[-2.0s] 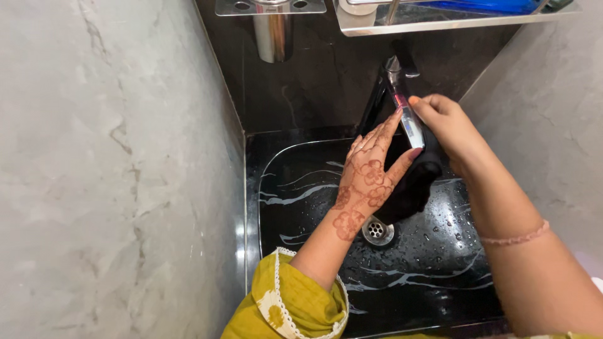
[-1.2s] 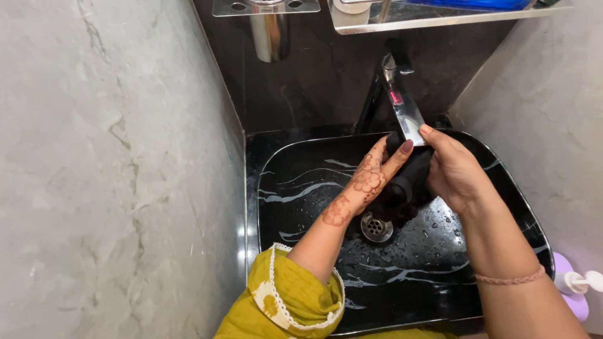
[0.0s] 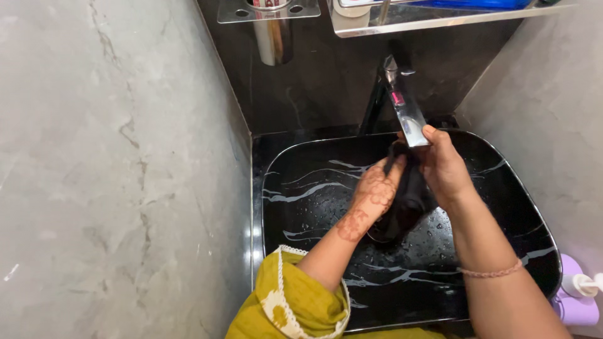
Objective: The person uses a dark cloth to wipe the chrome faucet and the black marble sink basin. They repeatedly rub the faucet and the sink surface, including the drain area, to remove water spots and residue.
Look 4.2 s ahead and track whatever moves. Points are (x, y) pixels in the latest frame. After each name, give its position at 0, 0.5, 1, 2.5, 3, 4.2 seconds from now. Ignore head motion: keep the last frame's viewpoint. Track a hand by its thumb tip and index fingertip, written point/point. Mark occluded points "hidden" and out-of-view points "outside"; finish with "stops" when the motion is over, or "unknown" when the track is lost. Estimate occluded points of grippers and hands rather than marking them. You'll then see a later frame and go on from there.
dark cloth: (405, 200) (399, 159) (382, 160) (393, 161) (407, 174) (415, 244)
left hand: (403, 157)/(402, 159) (392, 106)/(374, 110) (393, 90)/(377, 80) (410, 108)/(383, 98) (418, 115)/(393, 109) (380, 180)/(376, 182)
right hand: (428, 129)/(403, 133) (421, 131)/(406, 126) (421, 128)/(403, 119) (427, 127)/(410, 122) (434, 126)/(406, 125) (434, 212)/(397, 187)

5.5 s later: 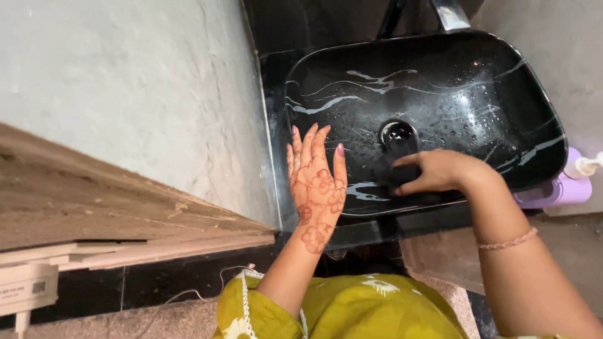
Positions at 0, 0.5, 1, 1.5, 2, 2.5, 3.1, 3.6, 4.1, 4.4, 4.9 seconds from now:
dark cloth: (407, 177) (356, 165) (386, 180) (313, 126) (335, 160) (330, 129) (333, 103) (357, 165) (350, 116) (350, 99) (360, 146)
left hand: (340, 148)/(327, 130) (323, 151)/(317, 128) (294, 157)/(277, 136) (280, 171)/(270, 143) (294, 157)/(282, 139) (305, 155)/(288, 139) (311, 153)/(287, 134) (338, 162)/(318, 117) (323, 126)/(308, 86) (327, 130)/(309, 91) (306, 139)/(309, 92)
right hand: (400, 197)/(397, 167) (346, 195)/(333, 165) (390, 205)/(366, 188) (299, 130)/(300, 93) (334, 200)/(315, 173) (323, 153)/(308, 129) (319, 123)/(308, 99) (361, 206)/(347, 185) (338, 146)/(332, 122) (336, 124)/(328, 103) (358, 184)/(349, 164)

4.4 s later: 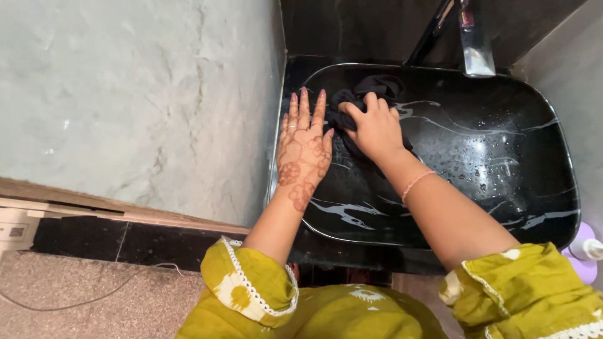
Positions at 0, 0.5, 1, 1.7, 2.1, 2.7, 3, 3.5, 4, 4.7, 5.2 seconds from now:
dark cloth: (363, 108) (361, 156) (365, 156) (405, 118) (456, 144) (435, 154) (440, 135) (420, 177) (468, 142) (487, 138) (462, 182)
left hand: (331, 131)/(322, 90) (310, 136)/(322, 90) (305, 138)/(320, 97) (307, 139)/(324, 99) (306, 139)/(323, 104) (313, 135)/(322, 107) (309, 136)/(320, 107) (308, 141)/(317, 108) (320, 147)/(321, 108) (326, 146)/(321, 109) (327, 144)/(321, 109)
right hand: (344, 130)/(341, 107) (350, 192)/(346, 171) (357, 190)/(352, 169) (393, 138)/(399, 121) (440, 168)/(451, 148) (417, 178)/(425, 159) (420, 153)/(429, 135) (408, 209)/(408, 187) (466, 170)/(474, 141) (483, 176)/(484, 149) (458, 225)/(453, 200)

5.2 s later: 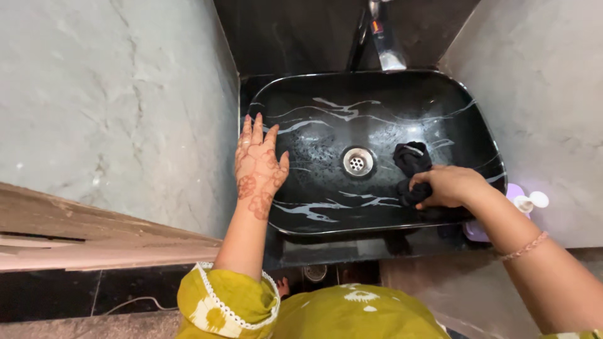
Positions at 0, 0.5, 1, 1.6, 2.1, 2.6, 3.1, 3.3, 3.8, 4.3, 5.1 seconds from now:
dark cloth: (415, 171) (419, 134) (429, 72) (332, 102) (343, 97) (430, 106) (438, 108) (440, 107) (428, 109) (415, 138) (408, 146)
right hand: (419, 210)/(412, 188) (421, 151)/(422, 131) (431, 94)/(430, 75) (322, 95)/(319, 76) (340, 96)/(338, 68) (430, 99)/(446, 68) (432, 123)/(440, 100) (424, 134)/(433, 108) (422, 106)/(435, 77) (400, 138)/(412, 118) (391, 153)/(393, 134)

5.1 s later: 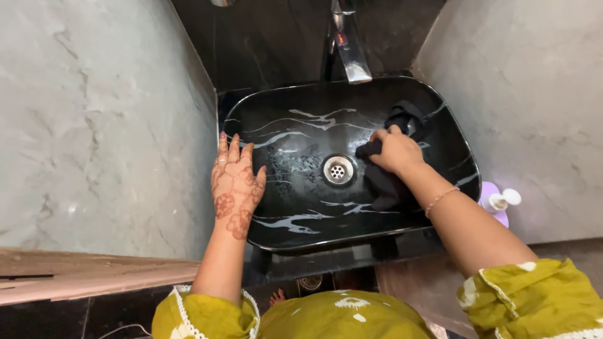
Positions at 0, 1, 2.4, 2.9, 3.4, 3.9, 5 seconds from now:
dark cloth: (388, 151) (329, 123) (298, 133) (278, 101) (275, 127) (287, 216) (278, 126)
left hand: (263, 170)/(250, 144) (262, 162)/(249, 139) (257, 165)/(246, 133) (257, 163)/(235, 118) (257, 165)/(237, 120) (228, 139)/(211, 124) (252, 139)/(211, 116)
right hand: (373, 159)/(373, 140) (304, 119)/(320, 102) (290, 129)/(289, 108) (268, 114)/(262, 85) (272, 149)/(258, 122) (277, 220)/(261, 204) (251, 102)/(249, 88)

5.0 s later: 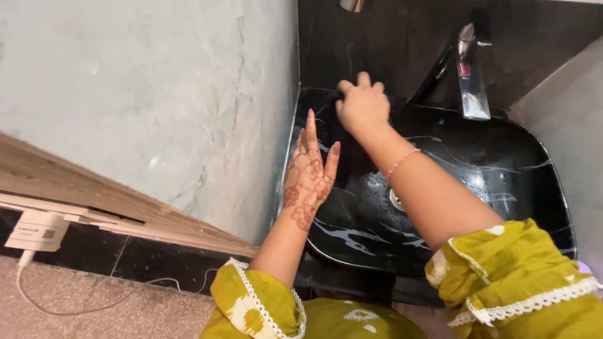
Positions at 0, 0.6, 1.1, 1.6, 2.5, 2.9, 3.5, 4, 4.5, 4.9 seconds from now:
dark cloth: (356, 137) (424, 146) (346, 138) (349, 142) (474, 172) (483, 200) (486, 239) (464, 220) (343, 216) (359, 228)
left hand: (338, 144)/(305, 110) (329, 143)/(299, 111) (324, 149)/(300, 112) (314, 160)/(315, 115) (311, 161)/(311, 115) (317, 161)/(313, 114) (323, 169)/(321, 120) (331, 175)/(326, 128) (332, 168)/(324, 126) (326, 170)/(321, 129)
right hand: (339, 105)/(341, 91) (430, 112)/(435, 98) (337, 113)/(338, 98) (347, 116)/(350, 96) (493, 146)/(523, 127) (511, 176)/(554, 160) (511, 228)/(542, 208) (454, 203)/(475, 198) (334, 205)/(353, 192) (367, 255)/(363, 210)

